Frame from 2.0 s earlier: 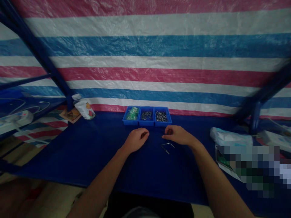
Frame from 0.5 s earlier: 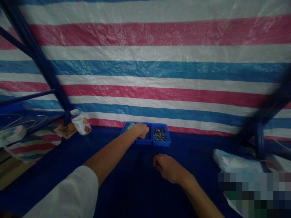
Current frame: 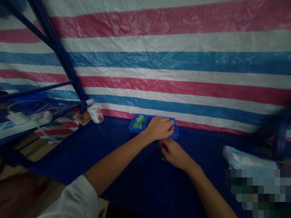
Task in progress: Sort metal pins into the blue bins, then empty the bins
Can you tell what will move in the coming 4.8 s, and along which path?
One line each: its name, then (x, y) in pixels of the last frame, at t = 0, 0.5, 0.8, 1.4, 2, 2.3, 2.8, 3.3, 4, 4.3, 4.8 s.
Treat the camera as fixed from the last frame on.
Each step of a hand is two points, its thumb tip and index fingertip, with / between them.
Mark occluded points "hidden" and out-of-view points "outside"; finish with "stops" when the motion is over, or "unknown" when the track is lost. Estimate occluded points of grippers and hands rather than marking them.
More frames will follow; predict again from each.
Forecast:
metal pin: hidden (165, 139) (172, 138) (176, 133) hidden hidden hidden hidden hidden hidden hidden
metal pin: (168, 159) (168, 159) (168, 159) (168, 159) hidden hidden hidden (160, 142) (176, 139) (173, 135) hidden
metal pin: (163, 159) (163, 159) (163, 159) (163, 159) (163, 159) (163, 159) (163, 159) (163, 159) (158, 150) (156, 147) (153, 142)
left hand: (171, 126)/(170, 125) (144, 132)/(144, 134) (149, 136)/(149, 138) (147, 135)/(148, 137) (148, 136)/(149, 138) (149, 136)/(149, 138) (150, 137)/(150, 139) (150, 137)/(150, 139) (150, 139)/(151, 140) (150, 139)/(151, 139) (151, 141)/(152, 142)
right hand: (164, 146)/(158, 146) (165, 137)/(164, 133) (176, 130)/(175, 134) (175, 128)/(178, 136) (160, 155)/(161, 153) (164, 150)/(163, 153) (159, 151)/(154, 150) (164, 137)/(164, 136) (176, 130)/(182, 138) (176, 130)/(176, 133) (162, 138)/(162, 140)

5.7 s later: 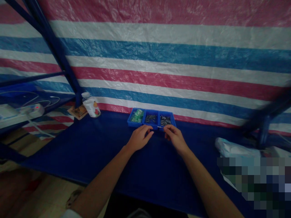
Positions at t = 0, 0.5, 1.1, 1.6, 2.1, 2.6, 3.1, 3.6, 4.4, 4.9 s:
blue plastic bin: (151, 119) (151, 119) (151, 119) (151, 117) (165, 123) (161, 126) (157, 128) (156, 126) (153, 122) (152, 122)
metal pin: (161, 128) (172, 125) hidden hidden hidden hidden hidden hidden hidden hidden
left hand: (153, 131)/(153, 129) (151, 131)/(151, 134) (146, 127)/(147, 122) (148, 128)/(149, 126) (155, 133)/(157, 133) (158, 143)/(158, 126) (159, 145)/(156, 125) (157, 142)/(158, 126) (154, 137)/(158, 123) (154, 137)/(157, 124)
right hand: (163, 127)/(164, 130) (173, 123)/(174, 127) (161, 130)/(161, 132) (161, 129)/(162, 132) (172, 122)/(172, 116) (164, 128)/(165, 121) (158, 133)/(161, 123) (157, 134)/(159, 122) (159, 133)/(162, 118) (159, 134)/(162, 117)

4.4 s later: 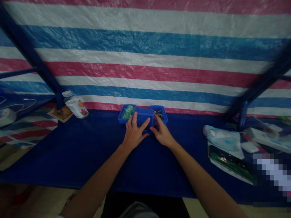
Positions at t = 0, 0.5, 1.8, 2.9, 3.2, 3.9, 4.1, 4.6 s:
blue plastic bin: (144, 117) (143, 118) (144, 119) (150, 115) (152, 111) (142, 105) (144, 105) (144, 112)
left hand: (146, 132)/(149, 118) (147, 132)/(148, 118) (146, 130)/(144, 120) (140, 127)/(140, 117) (144, 126)/(143, 122) (143, 116)/(139, 113) (146, 115)/(141, 113) (146, 119)/(141, 118)
right hand: (151, 128)/(152, 112) (151, 128)/(153, 112) (152, 129)/(152, 112) (153, 124)/(157, 109) (157, 119)/(165, 106) (143, 129)/(141, 124) (141, 129)/(142, 125) (143, 135)/(144, 132)

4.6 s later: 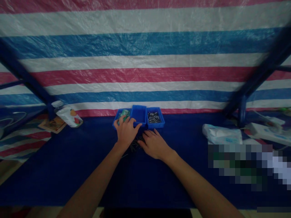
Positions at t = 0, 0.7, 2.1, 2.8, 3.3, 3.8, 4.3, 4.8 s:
blue plastic bin: (123, 116) (123, 116) (123, 116) (122, 119) (104, 125) (105, 128) (109, 132) (112, 131)
blue plastic bin: (155, 117) (155, 117) (155, 117) (157, 119) (167, 125) (170, 126) (168, 128) (163, 128)
left hand: (141, 123)/(136, 122) (137, 126)/(136, 121) (143, 148)/(145, 134) (118, 119)/(116, 121) (100, 130)/(100, 128) (108, 135)/(99, 138) (114, 141)/(103, 143) (120, 143)/(108, 145)
right hand: (138, 141)/(141, 137) (140, 142)/(140, 135) (142, 131)/(141, 125) (162, 117)/(162, 119) (170, 125)/(177, 127) (168, 132)/(176, 130) (164, 137)/(173, 136) (158, 140)/(166, 137)

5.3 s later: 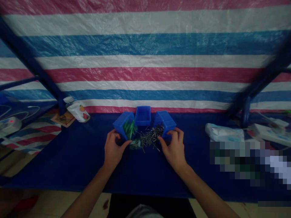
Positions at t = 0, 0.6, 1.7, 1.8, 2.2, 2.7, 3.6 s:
blue plastic bin: (125, 126) (127, 126) (127, 125) (126, 125) (124, 125) (112, 109) (128, 116)
blue plastic bin: (164, 125) (162, 124) (168, 122) (170, 123) (177, 121) (174, 107) (159, 115)
left hand: (130, 139)/(120, 139) (131, 140)/(121, 139) (127, 138)/(121, 138) (126, 138)/(121, 138) (122, 138)/(118, 138) (114, 119)/(105, 115) (122, 113)/(123, 114)
right hand: (160, 136)/(166, 133) (160, 137)/(164, 134) (168, 135)/(171, 132) (169, 135)/(173, 132) (175, 132)/(180, 130) (176, 113)/(184, 109) (164, 111)/(163, 111)

